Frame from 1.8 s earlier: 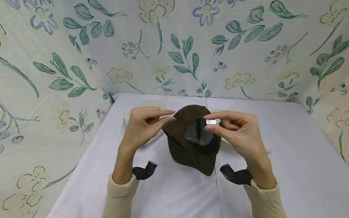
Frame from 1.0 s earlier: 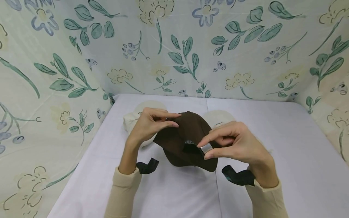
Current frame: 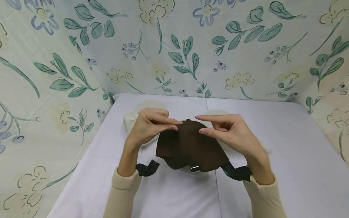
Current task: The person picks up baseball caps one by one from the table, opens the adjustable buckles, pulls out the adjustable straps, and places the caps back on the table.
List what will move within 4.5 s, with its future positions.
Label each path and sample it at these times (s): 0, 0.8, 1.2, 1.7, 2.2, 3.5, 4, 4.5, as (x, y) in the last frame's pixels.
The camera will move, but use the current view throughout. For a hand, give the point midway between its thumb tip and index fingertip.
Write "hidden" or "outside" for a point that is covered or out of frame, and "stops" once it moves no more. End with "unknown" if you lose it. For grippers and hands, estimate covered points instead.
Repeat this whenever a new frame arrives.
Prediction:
brown baseball cap: (190, 146) (192, 147) (191, 148) (191, 150) (191, 148) (188, 145) (188, 141) (189, 113)
left hand: (180, 127) (181, 131) (182, 126) (188, 131) (188, 131) (191, 127) (191, 122) (193, 97)
right hand: (202, 125) (198, 126) (199, 130) (198, 132) (198, 132) (197, 128) (197, 123) (198, 97)

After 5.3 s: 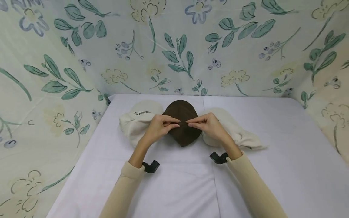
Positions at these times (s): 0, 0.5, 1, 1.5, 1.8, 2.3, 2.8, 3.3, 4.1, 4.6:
brown baseball cap: (182, 122) (192, 125) stops
white baseball cap with metal buckle: (226, 128) (226, 128) (226, 128) (230, 129) (230, 129) (229, 127) (231, 132) (228, 141) (219, 145) (217, 136)
left hand: (183, 125) (191, 127) (219, 135) (236, 142) (237, 142) (235, 141) (236, 133) (228, 126) (211, 120) (217, 133)
right hand: (191, 124) (210, 128) (240, 137) (253, 146) (255, 143) (252, 143) (252, 141) (250, 138) (237, 126) (224, 113)

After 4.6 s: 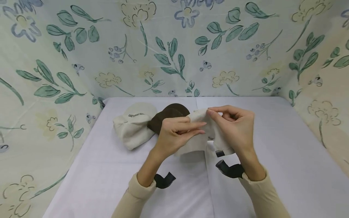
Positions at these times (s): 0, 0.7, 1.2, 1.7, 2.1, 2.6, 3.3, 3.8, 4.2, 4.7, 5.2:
white baseball cap with metal buckle: (204, 133) (205, 126) (209, 125) (208, 124) (208, 124) (208, 125) (206, 128) (200, 132) (198, 131) stops
left hand: (206, 130) (222, 146) (227, 144) (225, 141) (225, 142) (223, 142) (210, 142) (194, 130) (189, 128) (188, 127) (194, 128)
right hand: (212, 111) (222, 104) (230, 101) (227, 102) (227, 102) (225, 103) (218, 109) (210, 128) (204, 127) (203, 125) (200, 128)

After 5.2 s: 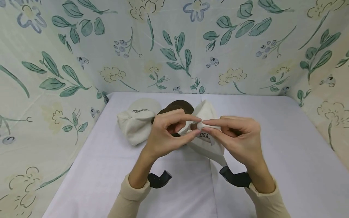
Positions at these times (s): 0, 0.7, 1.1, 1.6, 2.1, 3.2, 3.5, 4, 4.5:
white baseball cap with metal buckle: (205, 133) (205, 132) (204, 132) (199, 132) (199, 133) (198, 132) (198, 132) (198, 132) (196, 134)
left hand: (202, 128) (202, 126) (201, 122) (192, 114) (194, 114) (191, 112) (191, 112) (189, 111) (173, 104)
right hand: (209, 128) (209, 126) (208, 121) (204, 122) (204, 119) (201, 122) stops

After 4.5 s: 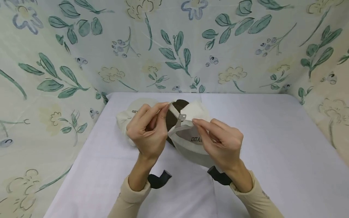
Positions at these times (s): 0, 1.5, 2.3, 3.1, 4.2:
white baseball cap with metal buckle: (194, 134) (199, 137) (208, 137) (203, 137) (192, 144)
left hand: (171, 105) (194, 116) (203, 121) (199, 117) (194, 115)
right hand: (199, 124) (217, 112) (224, 108) (221, 110) (223, 120)

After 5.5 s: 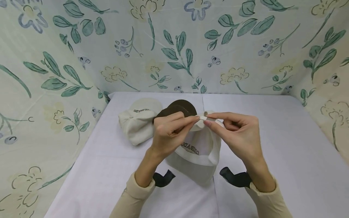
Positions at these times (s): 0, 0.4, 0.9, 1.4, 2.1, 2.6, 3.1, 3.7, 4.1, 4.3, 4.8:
white baseball cap with metal buckle: (196, 148) (194, 146) (194, 140) (194, 144) (194, 146) (187, 147) (189, 150) (189, 151) (191, 152) stops
left hand: (200, 120) (188, 112) (172, 105) (175, 118) (183, 115) (187, 120) (185, 125) stops
right hand: (211, 120) (217, 118) (225, 115) (226, 115) (217, 133) (220, 158) (223, 177) (223, 184) (223, 193) (219, 189) (209, 149)

